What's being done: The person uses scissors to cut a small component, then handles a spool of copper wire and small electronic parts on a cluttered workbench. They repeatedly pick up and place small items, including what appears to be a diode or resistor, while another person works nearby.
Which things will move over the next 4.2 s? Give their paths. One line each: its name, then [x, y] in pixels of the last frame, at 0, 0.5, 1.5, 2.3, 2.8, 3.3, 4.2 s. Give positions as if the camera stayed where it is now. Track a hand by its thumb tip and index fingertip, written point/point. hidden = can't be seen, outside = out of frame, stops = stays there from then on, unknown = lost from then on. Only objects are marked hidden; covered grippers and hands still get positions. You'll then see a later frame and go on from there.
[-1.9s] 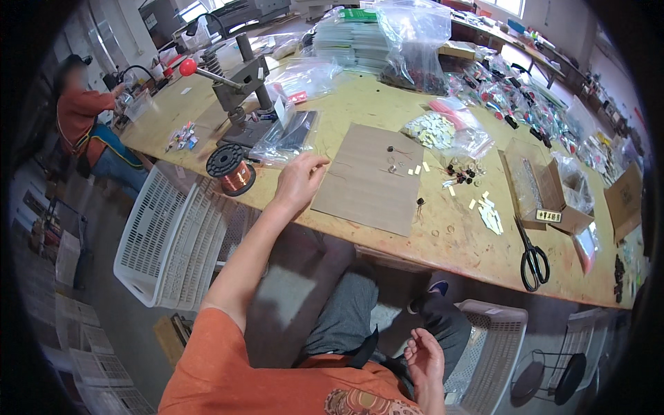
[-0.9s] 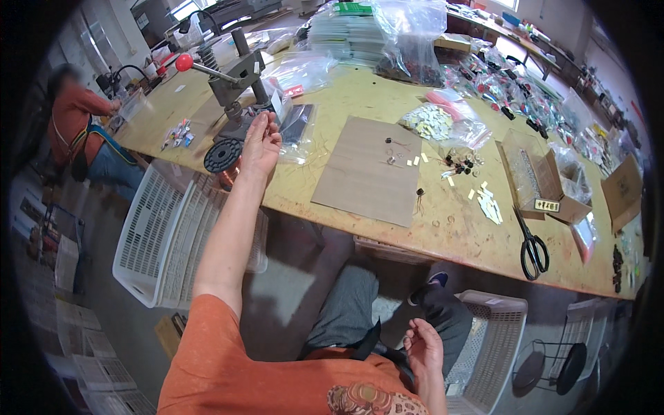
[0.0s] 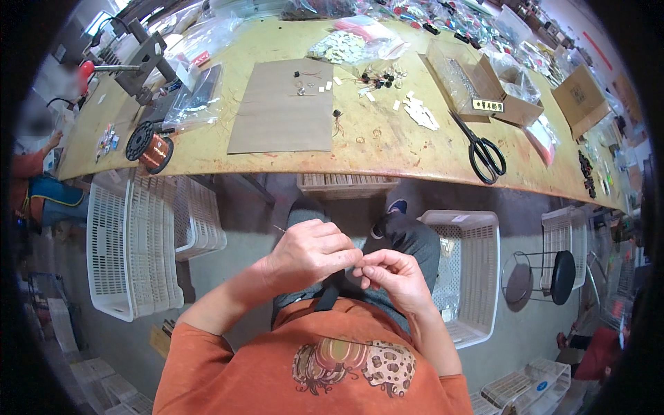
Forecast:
thin copper wire piece: [359, 261] [371, 258] [362, 259] [378, 249] [371, 248] [359, 211] hidden
left hand: [345, 263]/[355, 257] [357, 273]/[363, 265] [357, 262]/[352, 261] [373, 257]/[371, 243] [364, 254]/[363, 245] [354, 217]/[355, 206] [221, 113]/[222, 111]
right hand: [366, 268]/[358, 264] [376, 255]/[374, 248] [366, 266]/[367, 261] [383, 253]/[372, 246] [381, 252]/[362, 245] [390, 249]/[377, 240] [397, 258]/[388, 253]

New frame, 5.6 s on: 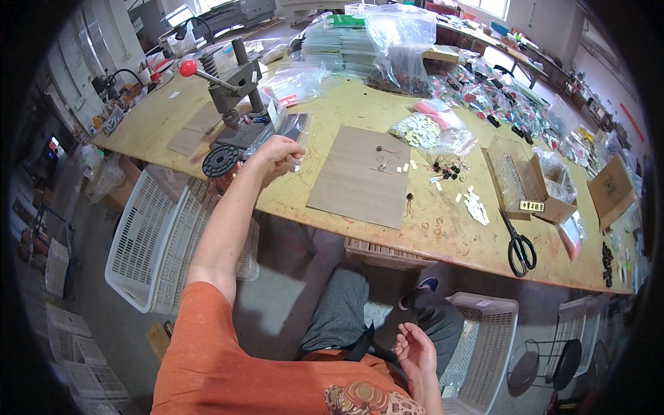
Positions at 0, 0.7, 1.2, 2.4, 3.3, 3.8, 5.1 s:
thin copper wire piece: [302, 158] [393, 284] [377, 317] [406, 323] [404, 323] [400, 323] [419, 207]
left hand: [302, 149]/[299, 153] [386, 281]/[384, 282] [377, 308]/[378, 304] [403, 331]/[404, 330] [405, 328]/[409, 321] [403, 326]/[407, 316] [421, 210]/[418, 203]
right hand: [416, 330]/[409, 325] [416, 295]/[415, 279] [394, 333]/[393, 328] [416, 327]/[414, 321] [405, 329]/[406, 321] [409, 330]/[402, 320] [425, 322]/[422, 316]

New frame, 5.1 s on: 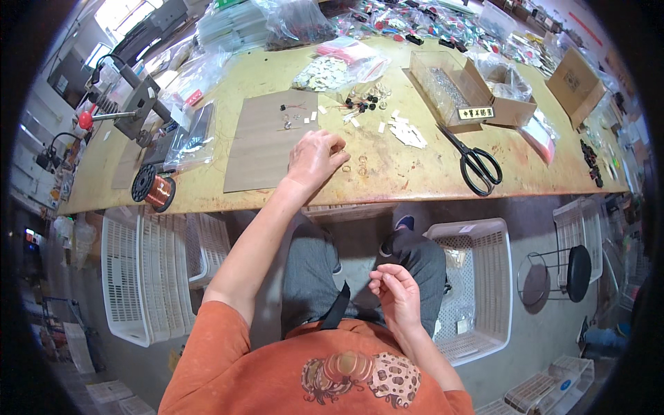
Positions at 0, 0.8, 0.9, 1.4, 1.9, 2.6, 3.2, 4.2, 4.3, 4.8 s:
thin copper wire piece: hidden [242, 136] [242, 137] [197, 116] [315, 252] [351, 294] [343, 296] [353, 308] [349, 313] [355, 299]
left hand: [343, 155]/[338, 148] [238, 139]/[240, 134] [241, 139]/[243, 136] [194, 118]/[196, 114] [287, 246]/[288, 247] [338, 282]/[339, 281] [311, 279]/[317, 276] [342, 307]/[344, 305] [343, 304]/[343, 302] [352, 300]/[350, 298]
right hand: [386, 274]/[381, 268] [385, 278]/[382, 273] [385, 279]/[382, 273] [382, 280]/[380, 274] [346, 283]/[345, 256] [358, 299]/[361, 285] [364, 312]/[363, 308] [358, 312]/[355, 311] [356, 318]/[352, 317] [364, 307]/[357, 302]

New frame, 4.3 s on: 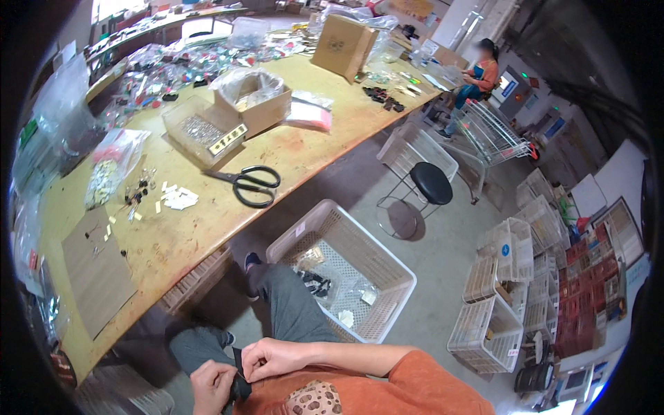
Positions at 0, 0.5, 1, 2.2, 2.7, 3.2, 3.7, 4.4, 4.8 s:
thin copper wire piece: [241, 372] [236, 358] [230, 349] [225, 346] [228, 347] [230, 339] [145, 240] stops
left hand: [233, 368]/[232, 366] [236, 360]/[233, 360] [234, 356]/[230, 356] [228, 352]/[218, 340] [229, 351]/[223, 341] [229, 343]/[224, 337] [148, 249]/[144, 241] [129, 299]/[126, 298] [76, 303]/[76, 298]
right hand: [251, 371]/[248, 372] [247, 360]/[238, 359] [241, 350]/[235, 347] [235, 344]/[220, 346] [237, 346]/[224, 348] [243, 337]/[229, 336] [250, 330]/[240, 327] [258, 324]/[253, 323] [251, 328]/[246, 327]

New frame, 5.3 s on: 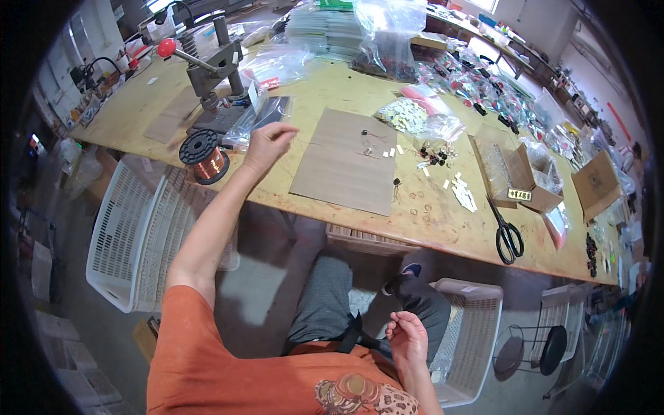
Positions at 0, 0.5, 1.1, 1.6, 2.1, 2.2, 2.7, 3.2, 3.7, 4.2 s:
thin copper wire piece: [298, 131] [316, 121] [418, 285] [420, 305] [409, 307] [411, 312] [415, 308] [407, 312] stops
left hand: [293, 138]/[294, 134] [311, 125]/[315, 122] [392, 276]/[411, 270] [389, 297]/[406, 290] [397, 296]/[398, 292] [395, 310]/[396, 306] [399, 316]/[403, 312] [397, 313]/[400, 310] [395, 311]/[399, 300] [397, 311]/[402, 302]
right hand: [402, 319]/[401, 315] [402, 308]/[397, 302] [402, 316]/[389, 312] [420, 320]/[415, 313] [400, 324]/[397, 319] [408, 323]/[405, 319] [412, 311]/[413, 304] [408, 314]/[403, 310] [403, 314]/[399, 307] [408, 313]/[399, 307]

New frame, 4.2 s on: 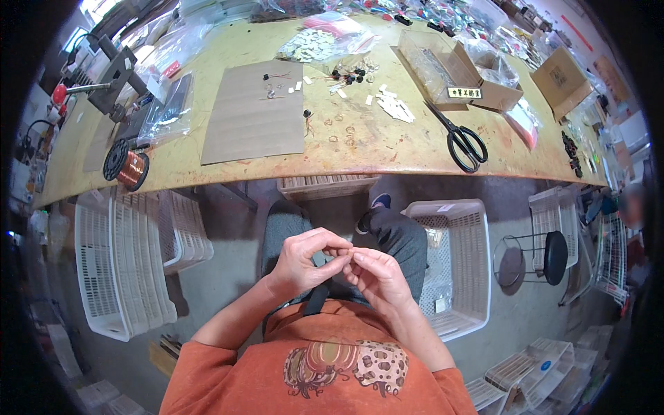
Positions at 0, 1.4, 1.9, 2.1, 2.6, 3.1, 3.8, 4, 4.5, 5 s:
thin copper wire piece: [352, 252] [376, 127] hidden hidden hidden hidden [371, 132] stops
thin copper wire piece: hidden hidden hidden [207, 118] [216, 94] [172, 87] [364, 266] [363, 277] [359, 261] [353, 259]
left hand: [345, 256]/[347, 245] [364, 129]/[364, 120] [230, 153]/[230, 149] [203, 124]/[203, 114] [214, 96]/[215, 95] [161, 91]/[165, 89] [351, 280]/[360, 265] [343, 289]/[362, 278] [353, 284]/[353, 279] [346, 266]/[342, 265]
right hand: [360, 255]/[347, 250] [401, 244]/[398, 235] [386, 250]/[384, 241] [376, 252]/[375, 243] [377, 255]/[375, 248] [365, 255]/[360, 248] [353, 274]/[346, 273] [354, 287]/[348, 289] [366, 257]/[360, 250] [361, 261]/[356, 253]

